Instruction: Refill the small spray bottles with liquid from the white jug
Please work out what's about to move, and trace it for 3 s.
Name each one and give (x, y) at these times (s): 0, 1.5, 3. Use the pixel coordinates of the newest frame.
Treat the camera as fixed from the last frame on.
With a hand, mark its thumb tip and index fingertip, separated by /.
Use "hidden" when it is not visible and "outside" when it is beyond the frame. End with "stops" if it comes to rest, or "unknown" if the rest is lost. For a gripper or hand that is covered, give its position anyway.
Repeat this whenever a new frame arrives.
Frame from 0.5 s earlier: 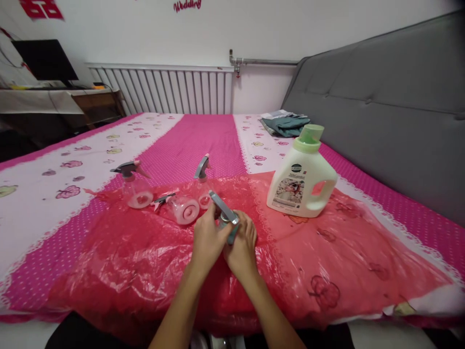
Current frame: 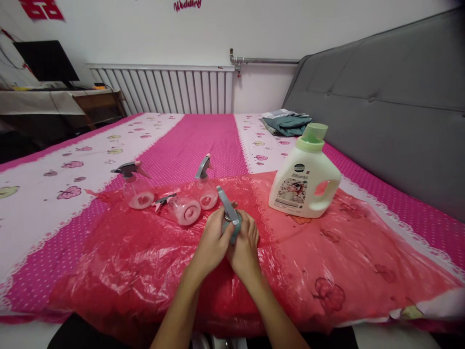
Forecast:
gray and green spray head with tube: (229, 208) (151, 215) (134, 252)
left hand: (236, 221)/(237, 211) (168, 214)/(165, 215) (139, 257)/(137, 267)

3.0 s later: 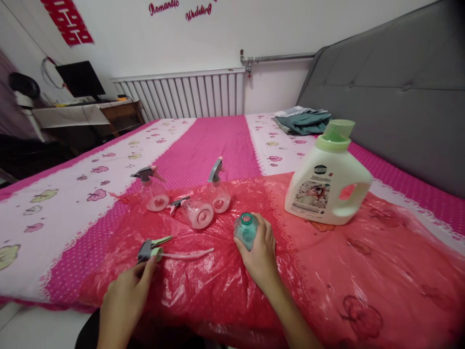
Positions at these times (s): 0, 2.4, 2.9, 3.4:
clear teal spray bottle body: (246, 230) (240, 237) stops
white detergent jug: (326, 182) (321, 189) (351, 168) (371, 224)
translucent yellow-green jug cap: (337, 133) (332, 139) (389, 103) (377, 142)
right hand: (241, 234)/(253, 215) (348, 175)/(350, 177) (372, 161)/(395, 161) (399, 233)/(427, 208)

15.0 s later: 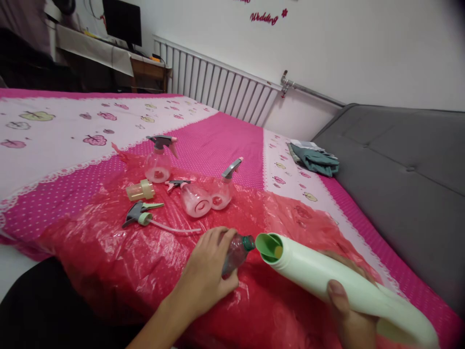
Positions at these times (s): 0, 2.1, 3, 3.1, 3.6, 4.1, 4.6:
clear teal spray bottle body: (236, 253) (236, 262) stops
white detergent jug: (341, 287) (353, 284) (346, 276) (347, 277) (349, 275) stops
left hand: (228, 267)/(239, 235) (244, 273)/(237, 242) (243, 277)/(238, 244) stops
right hand: (326, 276)/(325, 259) (354, 277)/(335, 254) (334, 268)/(325, 250) (335, 267)/(326, 248) (334, 274)/(327, 250) stops

